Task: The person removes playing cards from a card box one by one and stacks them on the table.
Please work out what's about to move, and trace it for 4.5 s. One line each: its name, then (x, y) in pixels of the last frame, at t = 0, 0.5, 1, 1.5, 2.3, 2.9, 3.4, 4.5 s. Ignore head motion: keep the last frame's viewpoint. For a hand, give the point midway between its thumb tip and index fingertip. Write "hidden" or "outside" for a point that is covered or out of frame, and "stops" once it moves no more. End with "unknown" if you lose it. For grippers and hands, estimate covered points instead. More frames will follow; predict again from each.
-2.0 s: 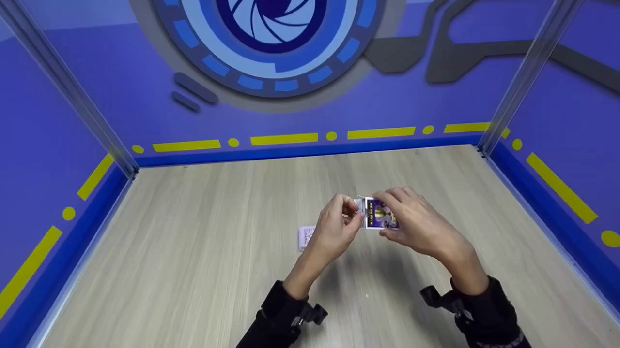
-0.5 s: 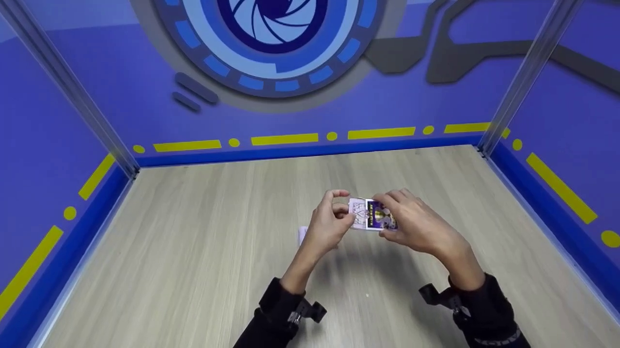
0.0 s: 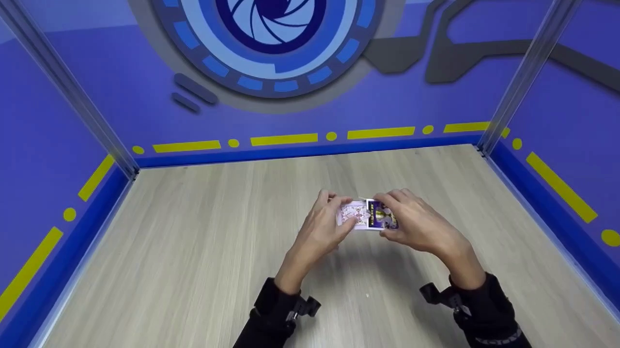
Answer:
purple card box: (384, 215) (381, 219) (391, 213) (405, 205) stops
patterned playing card: (356, 215) (351, 218) (332, 213) (315, 210) (319, 224) (322, 231) (323, 233) (314, 237)
left hand: (356, 212) (361, 224) (339, 220) (318, 212) (322, 227) (320, 235) (322, 238) (342, 214)
right hand: (380, 220) (379, 224) (390, 216) (405, 208) (410, 206) (409, 208) (409, 208) (405, 209)

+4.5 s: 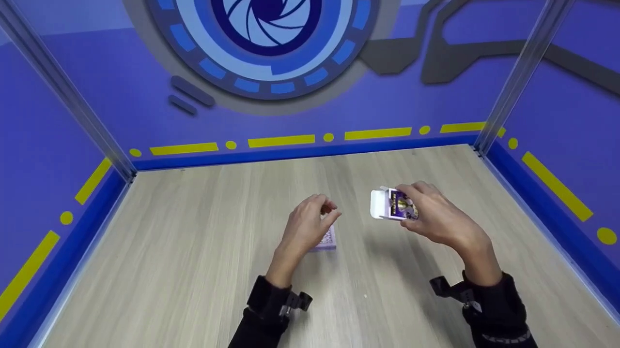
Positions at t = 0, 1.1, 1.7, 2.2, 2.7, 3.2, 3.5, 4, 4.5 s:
purple card box: (404, 205) (383, 215) (382, 216) (386, 213) (382, 217) (386, 214) (391, 209) (405, 202) (407, 201)
patterned playing card: hidden hidden (360, 212) (357, 212) (354, 217) (352, 215) (332, 210) (315, 210) (317, 221)
left hand: (340, 215) (365, 216) (361, 215) (349, 202) (357, 225) (351, 220) (332, 213) (316, 212) (318, 224)
right hand: (401, 209) (380, 220) (378, 222) (381, 217) (378, 221) (382, 218) (390, 213) (404, 206) (404, 206)

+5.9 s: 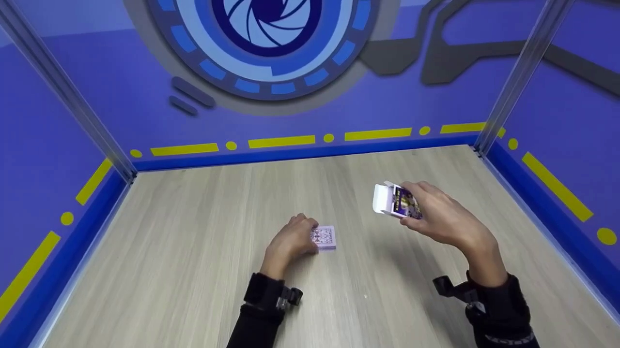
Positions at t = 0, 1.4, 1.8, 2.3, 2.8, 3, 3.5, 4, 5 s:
purple card box: (407, 203) (386, 209) (378, 215) (375, 218) (379, 214) (379, 214) (376, 217) (387, 208) (411, 195)
patterned playing card: (319, 236) (302, 238) stops
patterned playing card: hidden hidden hidden hidden (352, 213) (349, 214) (343, 218) (330, 211) (306, 209)
left hand: (319, 243) (355, 211) (358, 214) (358, 218) (350, 209) (349, 210) (353, 225) (336, 215) (309, 213)
right hand: (404, 207) (386, 213) (377, 221) (374, 224) (376, 221) (377, 220) (375, 223) (386, 212) (409, 200)

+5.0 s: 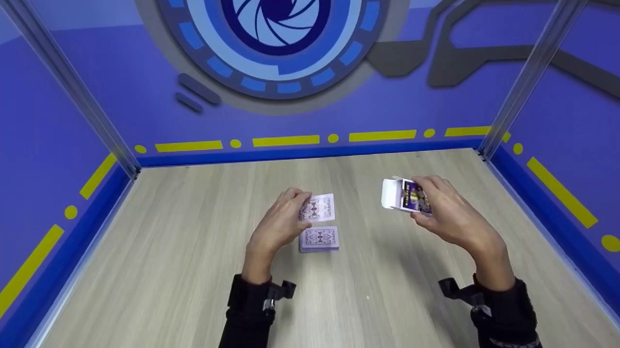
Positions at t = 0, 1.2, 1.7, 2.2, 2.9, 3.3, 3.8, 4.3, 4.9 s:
purple card box: (417, 197) (414, 202) (414, 202) (413, 202) (404, 200) (387, 211) (382, 215) (382, 217) (386, 214)
patterned playing card: (316, 208) (325, 235) (325, 236) (323, 236) (315, 238) stops
left hand: (313, 212) (319, 242) (318, 244) (320, 240) (352, 207) (363, 211) (364, 214) (363, 216) (356, 206)
right hand: (414, 202) (411, 206) (411, 207) (410, 207) (404, 205) (387, 217) stops

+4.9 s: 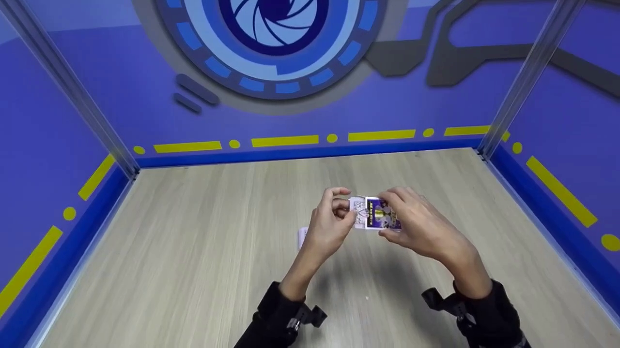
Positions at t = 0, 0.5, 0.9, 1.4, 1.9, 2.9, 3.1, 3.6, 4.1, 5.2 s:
purple card box: (385, 214) (388, 211) (384, 216) (389, 212) (398, 207) (403, 204) stops
patterned playing card: (361, 213) (354, 212) (350, 217) (334, 214) (318, 209) (319, 224) (318, 228) (321, 234) (321, 237) (301, 239)
left hand: (355, 206) (356, 210) (360, 222) (345, 217) (325, 211) (322, 225) (321, 229) (322, 236) (322, 241) (326, 208)
right hand: (382, 220) (386, 217) (382, 222) (388, 216) (396, 211) (400, 209) stops

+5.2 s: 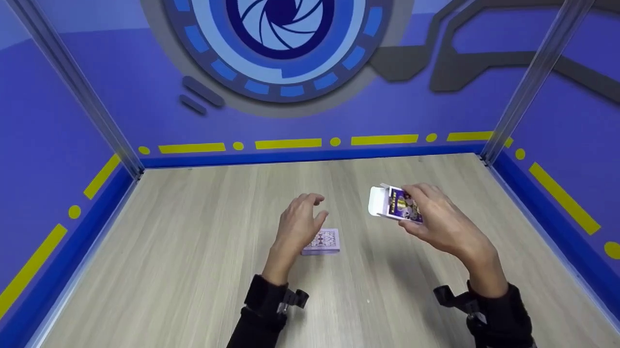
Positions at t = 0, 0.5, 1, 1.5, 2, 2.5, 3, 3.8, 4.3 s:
purple card box: (405, 205) (392, 209) (383, 213) (379, 216) (378, 218) (378, 219) (381, 216) (383, 216) (390, 213)
patterned playing card: hidden hidden hidden hidden hidden (357, 215) (357, 215) (354, 216) (342, 213)
left hand: (329, 210) (361, 209) (361, 211) (361, 215) (360, 216) (360, 216) (354, 209) (358, 221) (346, 217)
right hand: (403, 211) (391, 213) (382, 218) (379, 221) (377, 223) (377, 223) (380, 220) (381, 221) (388, 217)

